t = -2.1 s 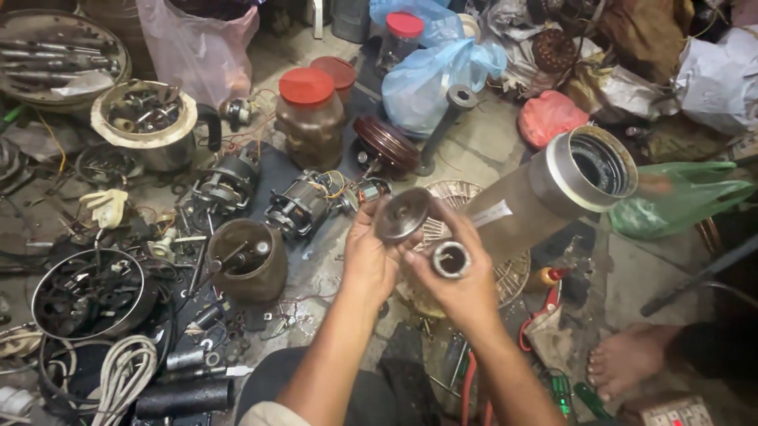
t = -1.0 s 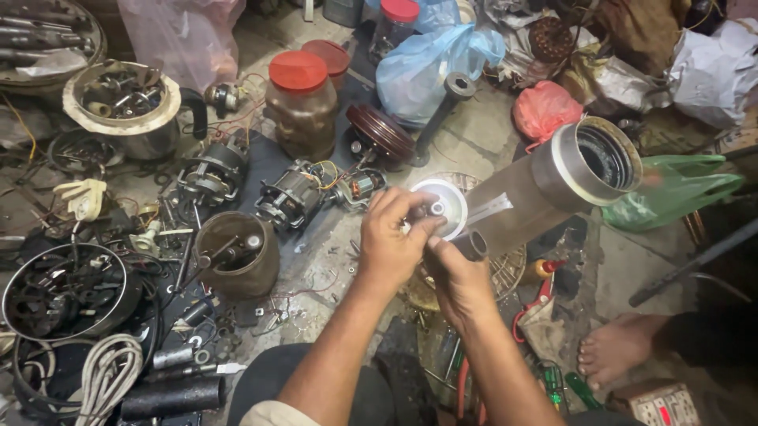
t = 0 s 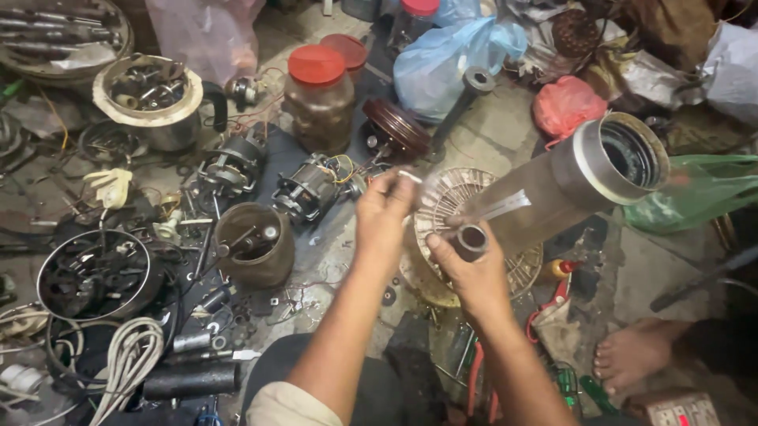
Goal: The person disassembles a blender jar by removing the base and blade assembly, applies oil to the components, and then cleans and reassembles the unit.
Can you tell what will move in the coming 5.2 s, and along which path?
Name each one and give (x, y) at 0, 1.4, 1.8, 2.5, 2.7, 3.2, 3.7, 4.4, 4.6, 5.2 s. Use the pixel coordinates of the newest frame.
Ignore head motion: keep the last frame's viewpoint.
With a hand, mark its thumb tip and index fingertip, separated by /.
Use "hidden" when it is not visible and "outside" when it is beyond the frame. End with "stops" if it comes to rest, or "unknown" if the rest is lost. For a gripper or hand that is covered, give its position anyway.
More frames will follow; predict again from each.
round steel blade base with shaft: (410, 189) (359, 220) (350, 246) (330, 246) stops
short steel pipe sleeve: (470, 240) (378, 239) hidden hidden hidden hidden hidden hidden hidden hidden
thick stepped steel punch: (267, 237) (267, 237) (267, 237) (267, 237) (267, 237) (326, 209) (390, 180) (412, 185) (411, 183) (465, 191)
left hand: (419, 187)/(418, 176) (360, 209)/(350, 194) (336, 233)/(336, 232) (388, 193)/(377, 176) (453, 211)/(450, 197) (432, 239)/(427, 218) (435, 237)/(434, 215) (357, 201)/(359, 186) (356, 192)/(362, 181) (412, 213)/(405, 210)
right hand: (433, 241)/(446, 227) (354, 243)/(360, 218) (338, 261)/(339, 244) (382, 268)/(382, 254) (339, 243)/(338, 223) (261, 239)/(270, 218) (417, 166)/(414, 152) (449, 175)/(447, 164) (448, 172)/(446, 166) (475, 189)/(458, 194)

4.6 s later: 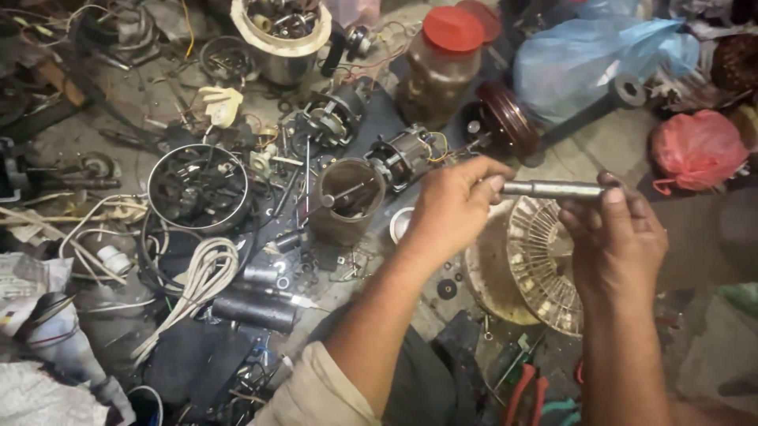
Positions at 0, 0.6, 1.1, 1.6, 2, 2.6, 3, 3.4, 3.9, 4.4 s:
thick stepped steel punch: (552, 189) (588, 213) (515, 192) (425, 165) (384, 177) (382, 198) stops
left hand: (502, 183)/(510, 173) (581, 228)/(569, 222) (556, 226)/(559, 185) (609, 307)/(624, 275) (617, 309)/(636, 281) unknown
right hand: (611, 191)/(605, 182) (612, 216)/(586, 215) (560, 198)/(545, 187) (446, 148)/(451, 126) (374, 176)/(386, 153) (401, 193)/(403, 173) (457, 287)/(456, 274) (558, 366)/(560, 350) (608, 402)/(616, 383) (620, 414)/(626, 395)

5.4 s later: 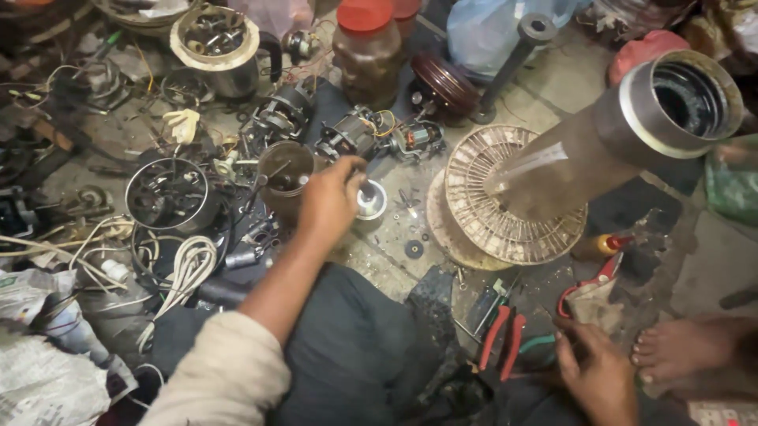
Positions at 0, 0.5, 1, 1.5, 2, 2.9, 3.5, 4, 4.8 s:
thin steel pin punch: hidden hidden hidden hidden hidden hidden hidden (377, 189) (358, 185)
dark metal tube tool: (356, 173) (367, 189) (372, 170) hidden hidden (246, 259) stops
left hand: (362, 174)/(361, 162) (373, 172)/(371, 160) (355, 194)/(362, 170) (260, 238)/(270, 212) (426, 107)/(426, 93) (253, 155)/(252, 154) (220, 113)/(204, 106) (377, 191)/(369, 181) (360, 205)/(359, 187)
right hand: (562, 336)/(563, 320) (562, 338)/(564, 322) (556, 336)/(559, 317) (532, 323)/(535, 305) (369, 333)/(355, 286) (483, 355)/(487, 329) (442, 304)/(446, 279) (381, 199)/(381, 181) (364, 188)/(367, 171)

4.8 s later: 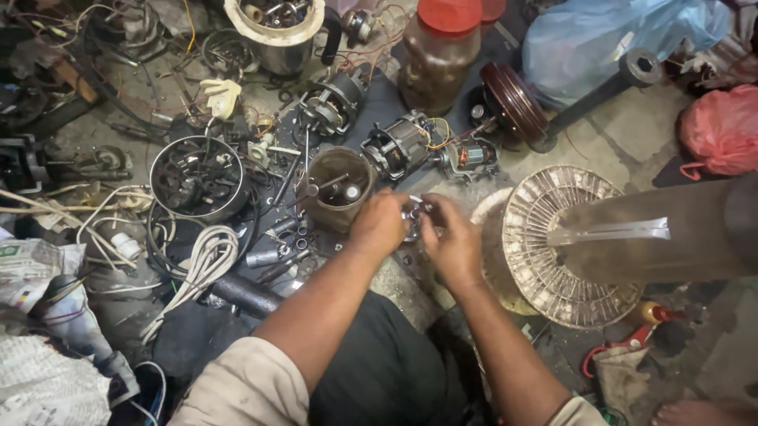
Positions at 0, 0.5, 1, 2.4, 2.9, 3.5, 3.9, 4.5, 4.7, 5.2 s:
round steel blade base with shaft: (410, 220) (409, 216) (411, 211) (381, 212) (398, 223) (455, 210) (478, 216) (495, 224) (497, 224) (511, 221)
thin steel pin punch: (417, 208) (413, 206) (436, 201) (464, 238) (464, 315) (461, 344) (459, 360) (461, 365) (466, 361) (465, 368)
left hand: (408, 226)/(410, 204) (403, 219)/(407, 203) (406, 219)/(410, 204) (445, 225)/(449, 219) (393, 228)/(397, 200) (444, 198)/(458, 204) (455, 193)/(473, 196) (469, 199)/(486, 197) (471, 201)/(485, 203) (497, 231)/(502, 208)
right hand: (423, 214)/(430, 195) (417, 213)/(419, 192) (430, 209)/(437, 194) (469, 248)/(477, 236) (470, 291)/(462, 294) (485, 352)/(487, 347) (459, 364)/(461, 347) (458, 369)/(463, 347) (467, 373)/(468, 344) (465, 376)/(465, 348)

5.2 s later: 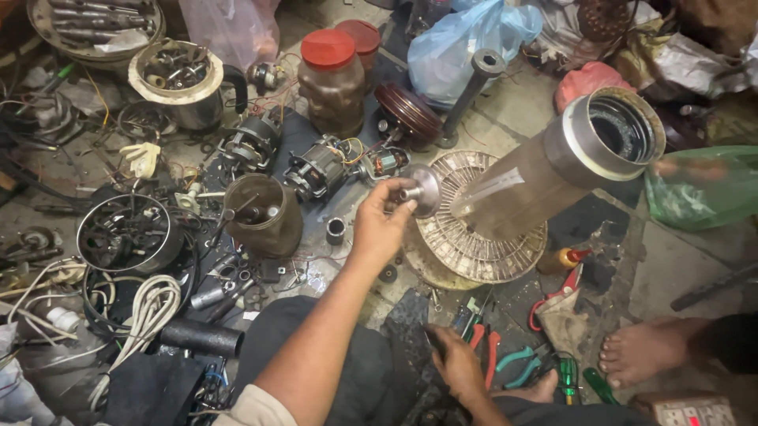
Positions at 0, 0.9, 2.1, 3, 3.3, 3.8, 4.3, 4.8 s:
round steel blade base with shaft: (418, 192) (396, 200) (403, 209) (457, 279) (478, 301) (441, 239) (449, 247) (448, 241)
black cloth rag: (409, 328) (409, 328) (463, 318) (425, 382) (425, 382) (452, 342) (438, 312) (454, 314)
left hand: (415, 205)/(413, 185) (385, 186)/(412, 183) (394, 192)/(421, 198) (449, 261)/(454, 265) (470, 285)/(466, 276) (431, 219)/(454, 231) (442, 235)/(460, 236) (434, 220)/(449, 219)
right hand: (435, 351)/(429, 325) (435, 354)/(429, 332) (500, 308)/(494, 302) (461, 290)/(465, 284) (490, 293)/(483, 293) (493, 299)/(492, 291) (453, 264)/(457, 245) (488, 272)/(491, 263)

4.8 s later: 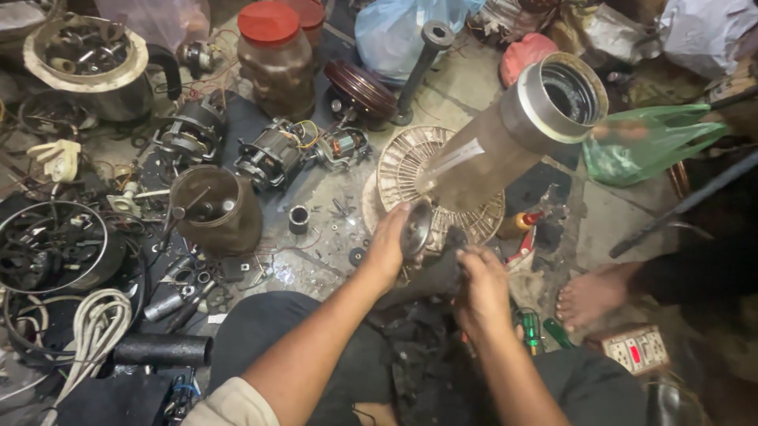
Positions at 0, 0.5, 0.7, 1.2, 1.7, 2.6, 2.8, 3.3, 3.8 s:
round steel blade base with shaft: (416, 230) (421, 228) (428, 233) (432, 237) (435, 243) (437, 225) stops
black cloth rag: (429, 302) (426, 323) (421, 340) stops
left hand: (400, 210)/(414, 207) (412, 204)/(428, 211) (419, 210)/(436, 213) (428, 220)/(432, 235) (438, 243)/(427, 226) (444, 240)/(425, 221) stops
right hand: (456, 255)/(458, 246) (476, 273)/(480, 255) (442, 249)/(450, 230) (440, 238)/(442, 233) (450, 243)/(433, 234) (450, 245)/(437, 236) (450, 246)/(438, 237) (448, 247)/(440, 235) (447, 248)/(440, 231)

